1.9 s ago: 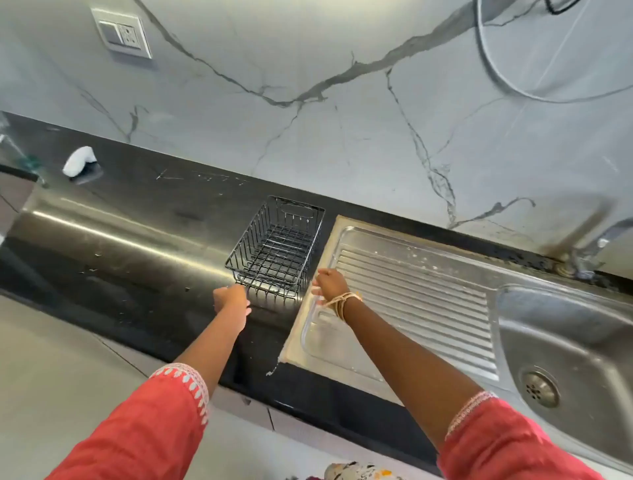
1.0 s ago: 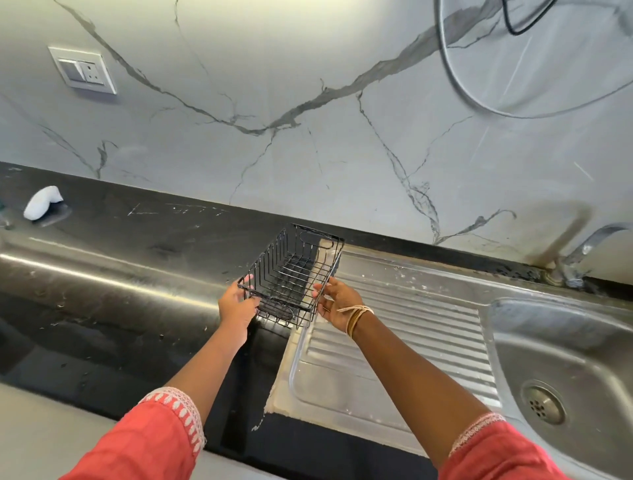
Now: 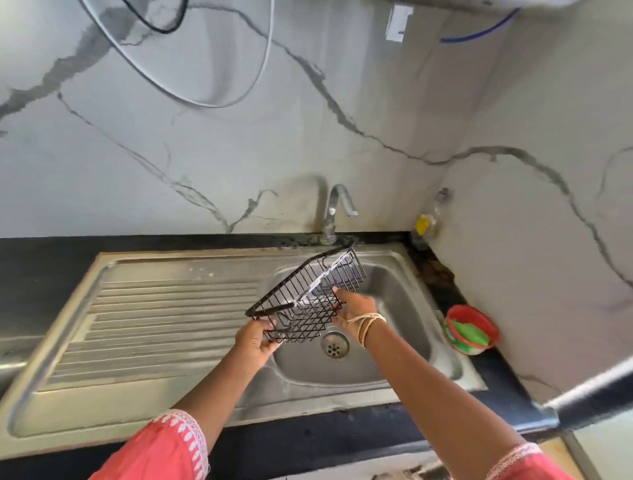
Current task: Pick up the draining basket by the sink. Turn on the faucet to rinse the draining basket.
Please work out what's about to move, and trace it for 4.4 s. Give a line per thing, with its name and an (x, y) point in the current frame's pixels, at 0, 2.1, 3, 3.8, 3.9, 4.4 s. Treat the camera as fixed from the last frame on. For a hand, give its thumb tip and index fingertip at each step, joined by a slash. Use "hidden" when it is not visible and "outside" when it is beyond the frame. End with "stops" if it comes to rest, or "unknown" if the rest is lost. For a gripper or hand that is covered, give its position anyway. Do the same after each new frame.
black wire draining basket: (307, 295) (337, 290) (334, 296) (340, 292) (340, 292) (345, 295)
left hand: (280, 330)/(275, 321) (298, 309)/(301, 305) (297, 309)/(302, 318) (307, 290)/(298, 298) (307, 291)/(299, 299) (300, 287)/(305, 301)
right hand: (332, 290)/(344, 295) (324, 231)/(317, 234) (361, 280)/(367, 270) (324, 292)/(322, 273) (336, 291)/(341, 271) (308, 296)/(306, 280)

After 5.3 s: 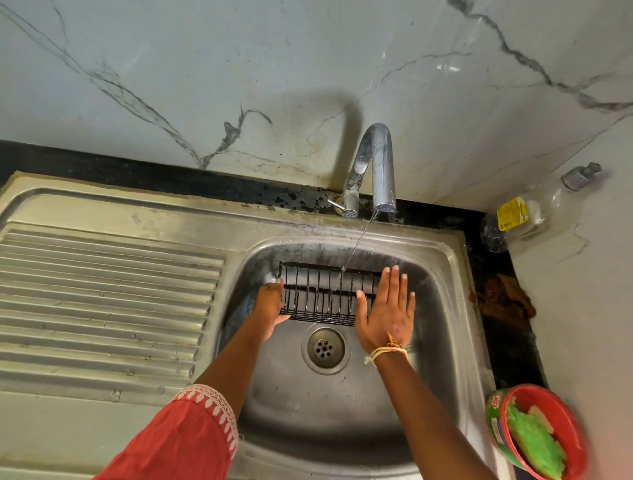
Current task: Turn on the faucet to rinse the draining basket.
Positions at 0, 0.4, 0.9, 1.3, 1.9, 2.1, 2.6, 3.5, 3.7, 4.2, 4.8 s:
black wire draining basket: (338, 295) (338, 293) (336, 295) (340, 283) (352, 279) (351, 280) (346, 281) (348, 282) (347, 285) (345, 282) (335, 280)
left hand: (282, 280)/(280, 284) (277, 282)/(285, 286) (274, 281)/(274, 284) (285, 272)/(276, 278) (307, 248)/(307, 263) (310, 238)/(312, 240) (316, 234)/(309, 239) (312, 241)/(312, 251) (315, 245)/(319, 253) (309, 240)/(313, 252) (281, 246)/(294, 255)
right hand: (364, 293)/(393, 273) (289, 286)/(290, 259) (384, 277)/(397, 278) (372, 245)/(385, 243) (320, 263)/(333, 230) (318, 262)/(326, 231) (358, 270)/(391, 245) (341, 266)/(366, 233) (345, 265)/(373, 239) (357, 262)/(385, 235) (364, 262)/(374, 250)

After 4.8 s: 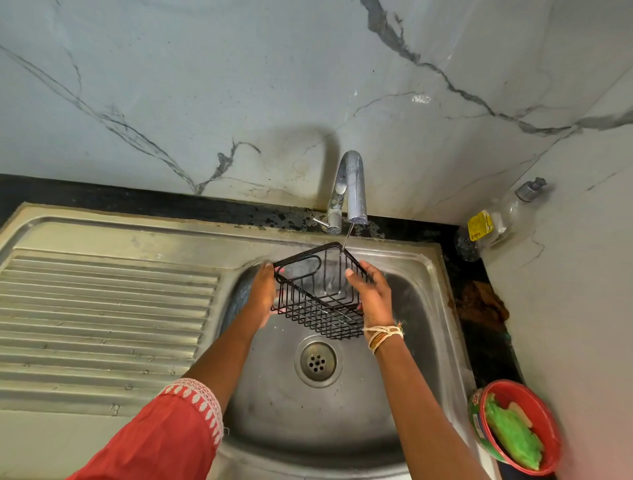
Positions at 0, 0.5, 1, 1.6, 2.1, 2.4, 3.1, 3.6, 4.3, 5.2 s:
black wire draining basket: (322, 292) (343, 293) (339, 304) (331, 308) (332, 308) (334, 311) (334, 311) (333, 310) (331, 309) (322, 307)
left hand: (271, 263)/(284, 270) (294, 262)/(295, 258) (290, 272)/(287, 268) (292, 287)/(282, 278) (287, 283)/(275, 281) (276, 289)/(282, 286) (277, 287)/(280, 286) (275, 289)/(275, 286) (274, 296)/(274, 290) (274, 294)/(263, 288)
right hand: (347, 272)/(357, 262) (310, 284)/(338, 265) (318, 302)/(331, 279) (315, 308)/(324, 285) (347, 302)/(370, 282) (280, 305)/(286, 274) (284, 309)/(282, 280) (344, 307)/(374, 293) (298, 312)/(314, 286) (353, 280)/(368, 275)

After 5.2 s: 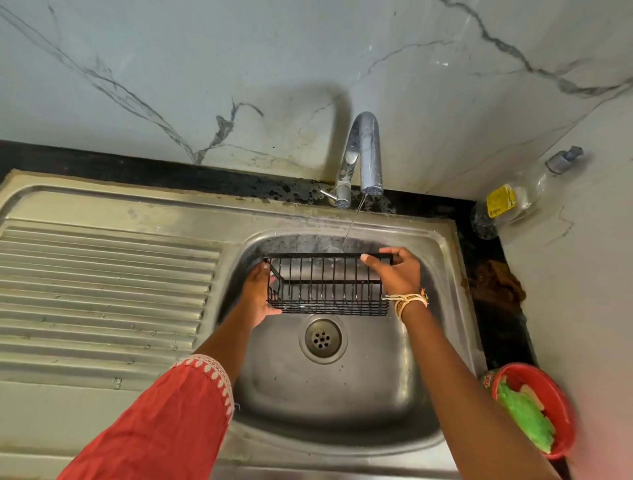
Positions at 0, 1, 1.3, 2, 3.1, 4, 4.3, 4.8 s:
black wire draining basket: (328, 284) (345, 272) (341, 272) (340, 266) (332, 289) (344, 289) (321, 266) (335, 264)
left hand: (279, 271)/(267, 263) (301, 226)/(322, 239) (314, 227)/(316, 234) (315, 214)/(312, 228) (300, 235)/(303, 245) (296, 247)/(296, 257) (266, 248)/(268, 259) (269, 251)/(270, 265)
right hand: (361, 256)/(378, 252) (318, 254)/(320, 238) (343, 252)/(368, 229) (352, 276)/(371, 246) (339, 235)/(346, 216) (299, 270)/(299, 234) (356, 259)/(378, 235) (318, 256)/(332, 220)

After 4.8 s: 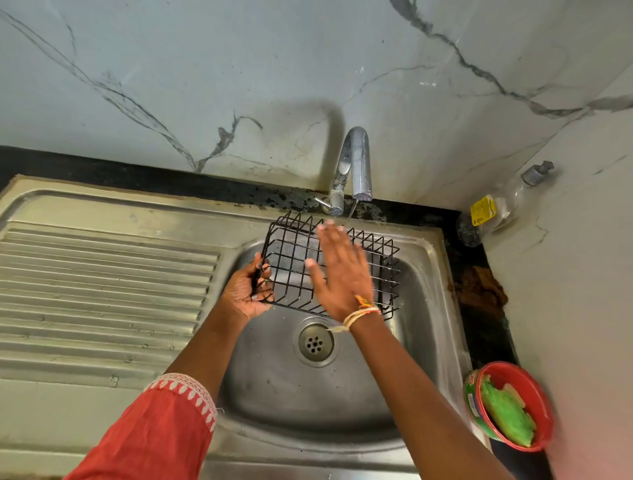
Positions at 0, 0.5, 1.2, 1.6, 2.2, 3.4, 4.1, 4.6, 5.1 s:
black wire draining basket: (328, 267) (324, 269) (338, 285) (334, 280) (330, 270) (334, 275) (336, 273) (326, 287) (328, 299)
left hand: (266, 254)/(266, 267) (264, 258)/(261, 272) (271, 242)/(291, 260) (257, 230)/(276, 245) (269, 231)/(260, 243) (275, 239)/(265, 251) (277, 240)/(274, 251) (276, 238)/(268, 246) (286, 228)/(287, 241)
right hand: (313, 259)/(326, 226) (394, 243)/(386, 256) (416, 252)/(408, 274) (409, 249)/(404, 270) (385, 209)/(375, 219) (343, 235)/(367, 209) (298, 270)/(319, 232) (361, 234)/(369, 221) (339, 259)/(359, 282)

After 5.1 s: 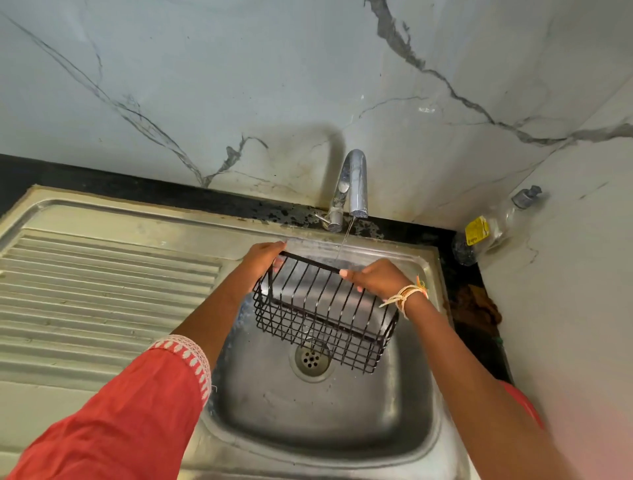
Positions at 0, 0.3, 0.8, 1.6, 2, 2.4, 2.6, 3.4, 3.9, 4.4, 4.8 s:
black wire draining basket: (324, 312) (305, 337) (293, 332) (314, 287) (327, 292) (333, 275) (336, 270) (356, 248) (365, 226) (370, 223) (368, 220)
left hand: (286, 242)/(287, 254) (288, 274)/(254, 274) (296, 294)/(270, 274) (322, 246)/(321, 216) (333, 249)/(335, 223) (337, 241)/(340, 212) (329, 244)/(337, 212) (297, 273)/(301, 248) (302, 256)/(309, 232) (308, 247)/(304, 212) (308, 245)/(307, 213)
right hand: (336, 273)/(355, 296) (314, 313)/(314, 330) (294, 335)/(281, 348) (294, 377)/(286, 349) (333, 368)/(318, 346) (328, 338)/(307, 316) (323, 331)/(306, 311) (303, 296)/(296, 273) (289, 282)/(300, 255) (301, 284)/(308, 260) (316, 277)/(330, 259)

